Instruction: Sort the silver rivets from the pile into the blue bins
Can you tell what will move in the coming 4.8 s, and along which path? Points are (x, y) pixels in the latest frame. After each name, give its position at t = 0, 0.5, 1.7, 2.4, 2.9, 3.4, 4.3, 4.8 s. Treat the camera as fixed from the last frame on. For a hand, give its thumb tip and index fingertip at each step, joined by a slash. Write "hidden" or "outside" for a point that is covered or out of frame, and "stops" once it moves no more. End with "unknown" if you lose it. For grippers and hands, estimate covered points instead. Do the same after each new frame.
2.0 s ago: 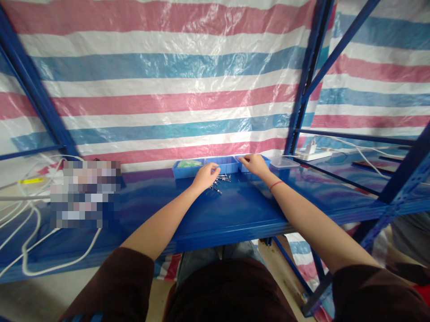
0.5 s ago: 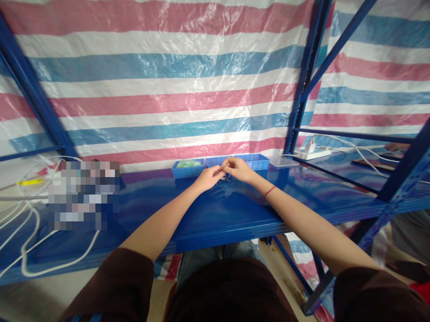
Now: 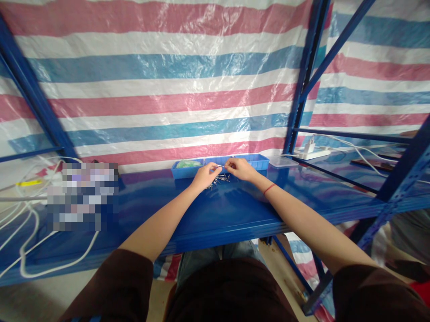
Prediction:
silver rivet: (224, 166) (230, 170) (220, 170) (219, 169) (237, 157) hidden hidden hidden
left hand: (221, 170)/(219, 169) (221, 183)/(223, 182) (221, 175)/(220, 181) (220, 170)/(219, 174) (222, 178)/(222, 173) (222, 183)/(224, 183) (221, 179)/(221, 179) (219, 175)/(220, 177)
right hand: (228, 167)/(227, 168) (230, 170)/(232, 171) (220, 173)/(220, 170) (221, 168)/(220, 170) (238, 156)/(238, 162) (232, 175)/(225, 176) (224, 176)/(222, 177) (223, 171)/(220, 168)

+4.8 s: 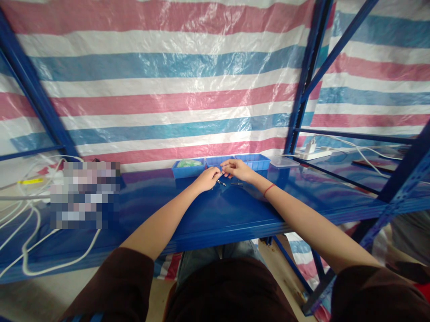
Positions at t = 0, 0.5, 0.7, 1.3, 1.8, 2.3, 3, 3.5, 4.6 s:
silver rivet: (222, 170) (220, 169) (222, 169) (244, 156) hidden hidden hidden hidden hidden
silver rivet: hidden hidden hidden hidden (227, 171) (223, 168) (223, 165) (231, 159) hidden
left hand: (220, 174)/(221, 177) (221, 173)/(220, 174) (220, 171)/(219, 170) (229, 188)/(226, 186) (223, 175)/(226, 172) (223, 169)/(222, 160) (224, 169)/(224, 171) (224, 169)/(222, 166) (223, 174)/(224, 170)
right hand: (223, 170)/(220, 168) (222, 171)/(221, 171) (224, 169)/(223, 171) (245, 154)/(244, 164) (230, 171)/(228, 173) (224, 171)/(222, 171) (224, 165)/(222, 166) (232, 158)/(233, 163) (227, 176)/(223, 175)

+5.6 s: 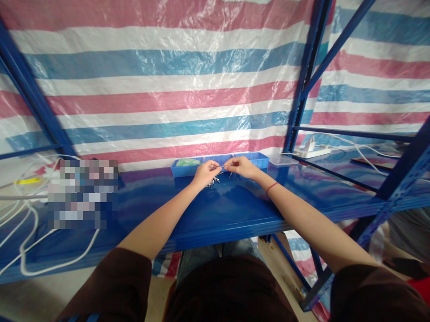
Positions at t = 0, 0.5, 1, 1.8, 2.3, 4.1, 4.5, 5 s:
silver rivet: (223, 166) (241, 157) hidden hidden hidden hidden hidden hidden
left hand: (221, 169)/(219, 168) (220, 175)/(220, 172) (222, 182)/(223, 181) (221, 181)/(222, 180) (225, 178)/(223, 179) (216, 177)/(217, 175) (215, 177)/(220, 176) (219, 176)/(222, 172)
right hand: (225, 169)/(224, 168) (241, 156)/(241, 162) (233, 174)/(228, 176) (235, 179)/(230, 180) (221, 173)/(222, 174) (221, 176)/(218, 175) (220, 181)/(217, 181) (221, 171)/(220, 173)

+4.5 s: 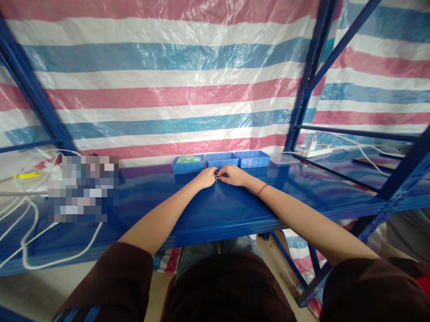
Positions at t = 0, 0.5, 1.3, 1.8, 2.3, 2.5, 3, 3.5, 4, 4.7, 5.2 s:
silver rivet: hidden (221, 167) (221, 163) (220, 163) (222, 162) (223, 161) (245, 152) hidden hidden hidden hidden
left hand: (216, 174)/(221, 174) (220, 173)/(223, 170) (221, 166)/(221, 168) (224, 170)/(222, 169) (221, 166)/(219, 167) (220, 163)/(218, 165) (218, 164)/(218, 162) (210, 154)/(215, 156) (213, 156)/(217, 159) (215, 167)/(218, 172) (218, 169)/(220, 170)
right hand: (220, 178)/(217, 179) (222, 169)/(221, 171) (222, 162)/(220, 164) (221, 163)/(219, 164) (223, 161)/(222, 162) (225, 163)/(224, 166) (246, 149)/(243, 158) (206, 187)/(202, 185) (214, 180)/(210, 181) (222, 169)/(216, 169) (219, 167)/(219, 167)

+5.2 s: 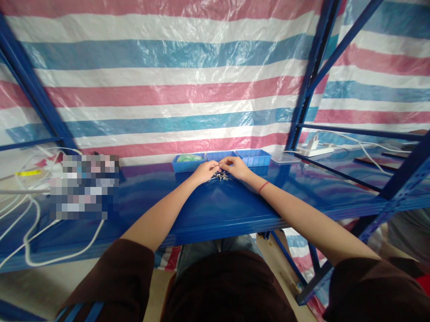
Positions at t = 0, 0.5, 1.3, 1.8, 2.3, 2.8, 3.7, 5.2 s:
silver rivet: (220, 165) (218, 163) (221, 162) (233, 156) hidden hidden hidden hidden
silver rivet: (182, 180) (182, 180) (182, 180) (181, 183) (180, 187) (212, 165) (215, 160) hidden
left hand: (219, 168)/(221, 169) (222, 167)/(218, 168) (219, 164)/(218, 164) (206, 153)/(205, 154) (199, 151)/(200, 153) (210, 166)/(211, 171) (214, 166)/(212, 167) (211, 177)/(211, 180)
right hand: (220, 165)/(220, 166) (220, 163)/(218, 163) (221, 164)/(221, 167) (233, 155)/(234, 161) (186, 184)/(184, 188) (217, 165)/(214, 164) (218, 161)/(216, 162) (226, 161)/(225, 165)

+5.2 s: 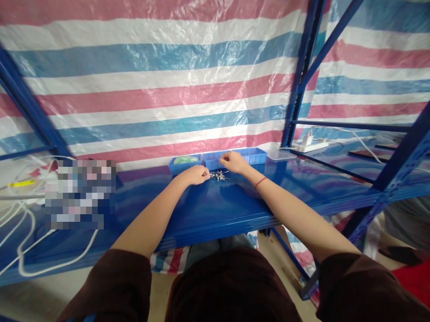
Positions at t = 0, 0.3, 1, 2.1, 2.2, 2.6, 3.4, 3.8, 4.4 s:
silver rivet: hidden (213, 167) (213, 166) (213, 167) (213, 167) (213, 168) (214, 163) (241, 150) hidden
left hand: (208, 178)/(208, 181) (210, 170)/(211, 172) (215, 173)/(213, 174) (215, 174)/(213, 177) (215, 175)/(212, 177) (215, 175)/(212, 177) (213, 165)/(211, 165) (210, 175)/(208, 173) (208, 170)/(211, 168)
right hand: (222, 161)/(222, 165) (215, 169)/(213, 170) (212, 168)/(213, 168) (213, 170)/(213, 171) (213, 170)/(213, 171) (213, 171)/(213, 172) (217, 164)/(215, 165) (240, 149)/(241, 152) (218, 171)/(216, 171)

